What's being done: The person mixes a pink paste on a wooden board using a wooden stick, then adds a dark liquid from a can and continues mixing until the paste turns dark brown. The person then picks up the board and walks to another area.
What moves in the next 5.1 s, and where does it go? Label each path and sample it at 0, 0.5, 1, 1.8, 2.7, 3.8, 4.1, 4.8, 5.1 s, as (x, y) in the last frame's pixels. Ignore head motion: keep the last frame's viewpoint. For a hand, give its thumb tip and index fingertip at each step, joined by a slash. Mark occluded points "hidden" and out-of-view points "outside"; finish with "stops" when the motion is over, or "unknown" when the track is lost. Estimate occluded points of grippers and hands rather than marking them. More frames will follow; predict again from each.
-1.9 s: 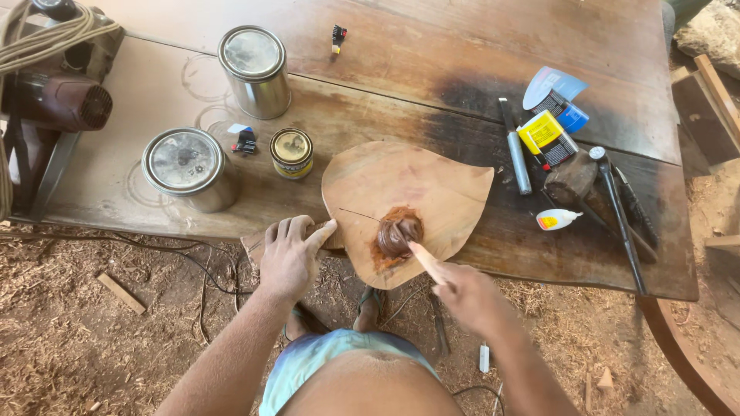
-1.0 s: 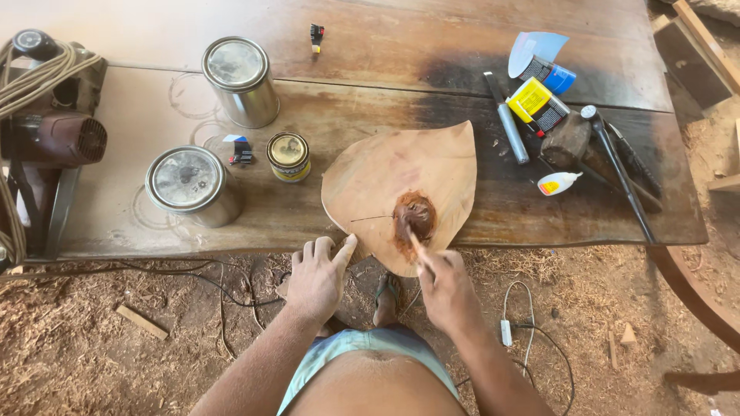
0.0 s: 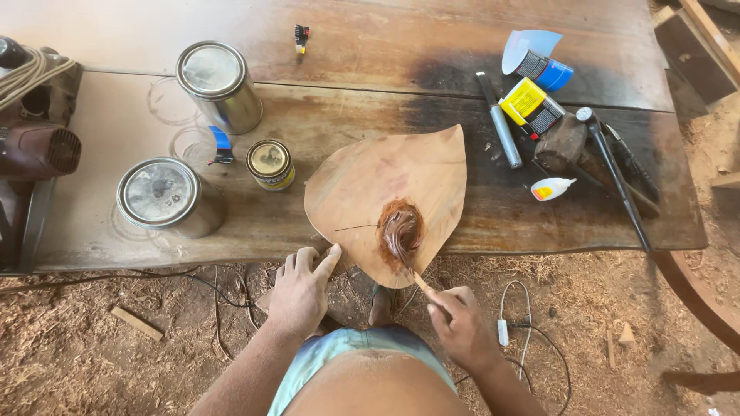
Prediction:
wooden mixing stick: (427, 290) (444, 229) (422, 239) (424, 240) (435, 253) (430, 247) (451, 232) (448, 262) (417, 243)
right hand: (431, 304)/(429, 289) (449, 247)/(453, 221) (446, 268)/(432, 240) (454, 261)/(438, 237) (454, 273)/(437, 248) (447, 256)/(431, 238) (466, 242)/(451, 225) (465, 271)/(448, 253) (435, 270)/(431, 250)

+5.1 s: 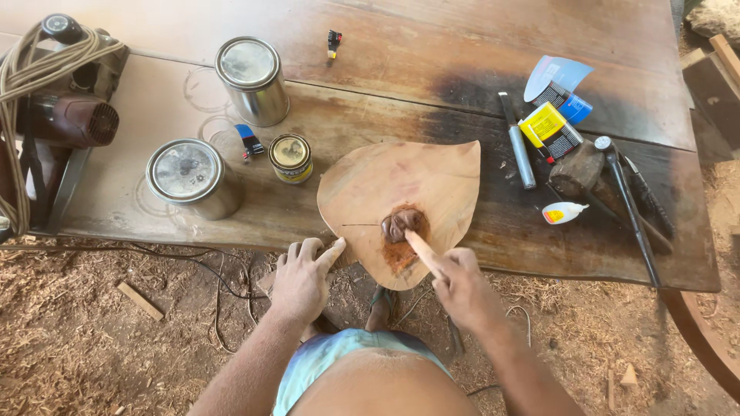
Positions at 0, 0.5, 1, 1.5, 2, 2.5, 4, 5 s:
wooden mixing stick: (424, 252) (428, 265) (444, 259) (442, 244) (436, 255) (433, 246) (461, 252) (403, 279)
left hand: (329, 277)/(342, 240) (327, 278)/(342, 241) (331, 277)/(343, 240) (325, 277)/(342, 242) (329, 278)/(341, 241) (324, 277)/(341, 242) (325, 275)/(344, 240) (337, 308)/(348, 258)
right hand: (439, 281)/(437, 261) (445, 287)/(438, 266) (456, 281)/(449, 265) (454, 266)/(447, 254) (455, 268)/(444, 250) (454, 255)/(437, 239) (478, 281)/(465, 255) (402, 300)/(407, 278)

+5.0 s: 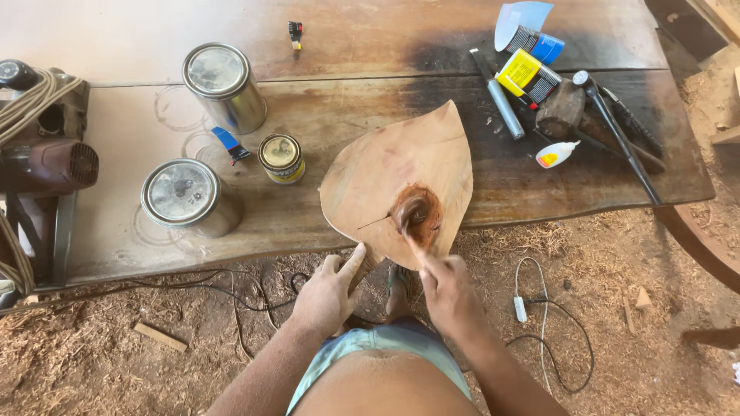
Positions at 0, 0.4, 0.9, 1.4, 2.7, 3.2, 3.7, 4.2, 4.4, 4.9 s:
wooden mixing stick: (417, 251) (430, 243) (450, 237) (458, 219) (430, 245) (426, 271) (443, 260) (427, 259) (419, 260) (427, 258)
left hand: (359, 293)/(359, 243) (361, 293)/(359, 241) (358, 295)/(358, 244) (360, 294)/(360, 244) (360, 294)/(358, 245) (355, 292)/(357, 242) (326, 305)/(335, 253) stops
right hand: (421, 271)/(421, 249) (432, 264)/(432, 246) (456, 256)/(455, 238) (465, 235)/(472, 221) (449, 273)/(441, 248) (426, 287)/(429, 265) (445, 268)/(440, 254) (430, 268)/(429, 257) (423, 269)/(420, 258) (433, 275)/(432, 261)

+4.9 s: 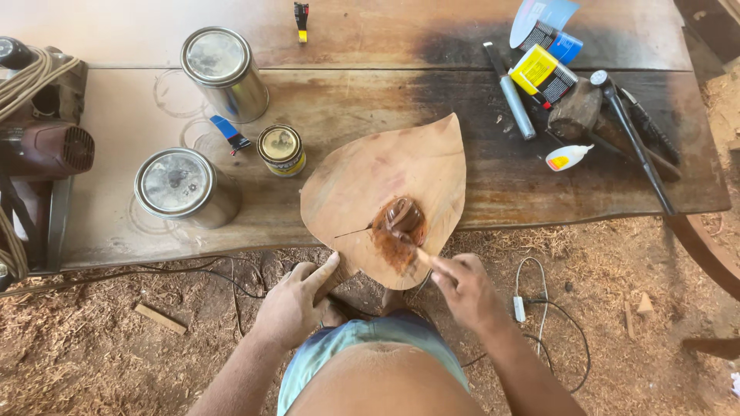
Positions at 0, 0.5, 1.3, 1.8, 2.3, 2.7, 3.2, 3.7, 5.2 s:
wooden mixing stick: (428, 259) (451, 209) (426, 249) (416, 264) (425, 264) (416, 302) (440, 270) (460, 274) (438, 274)
left hand: (323, 304)/(335, 250) (324, 304)/(336, 251) (328, 303)/(336, 251) (327, 301)/(334, 249) (327, 300)/(336, 251) (326, 302)/(335, 253) (343, 296)/(339, 251) (302, 297)/(309, 252) (293, 291)/(307, 235)
right hand: (433, 277)/(432, 262) (449, 224)/(463, 206) (441, 272)/(434, 245) (426, 292)/(427, 258) (430, 287)/(432, 258) (424, 318)/(426, 289) (437, 290)/(439, 274) (462, 284)/(456, 271) (440, 285)/(430, 274)

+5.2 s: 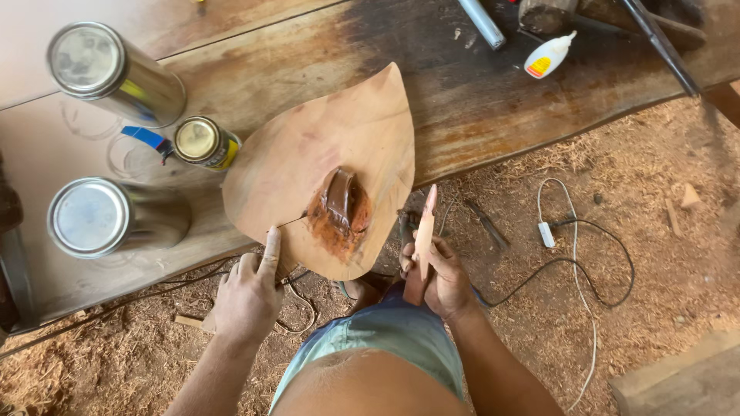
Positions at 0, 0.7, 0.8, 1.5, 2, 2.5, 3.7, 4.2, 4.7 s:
wooden mixing stick: (424, 235) (431, 242) (428, 235) (422, 245) (409, 210) (438, 253) (414, 241) (406, 226) (413, 247)
right hand: (429, 246)/(416, 236) (435, 257)/(425, 250) (437, 247)/(424, 243) (422, 258)/(422, 243) (407, 226)/(410, 216) (431, 260)/(432, 248) (414, 249)/(421, 241) (396, 247)/(407, 231) (412, 268)/(418, 252)

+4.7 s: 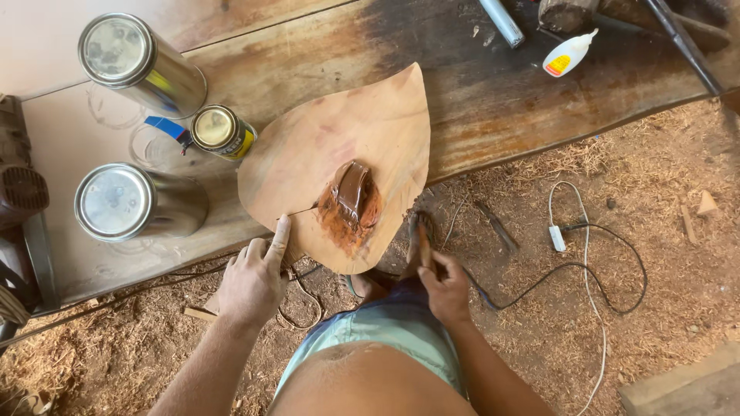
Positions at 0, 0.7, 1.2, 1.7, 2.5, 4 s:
wooden mixing stick: (424, 246) (409, 221) (417, 223) (437, 239) (423, 242) (409, 237)
left hand: (281, 281)/(282, 217) (281, 280)/(282, 217) (277, 282)/(282, 217) (280, 280)/(282, 217) (280, 281)/(282, 215) (305, 287)/(275, 233)
right hand: (422, 267)/(429, 252) (402, 238)/(408, 221) (412, 237)/(415, 219) (439, 249)/(430, 235) (423, 256)/(424, 245) (440, 252)/(414, 233)

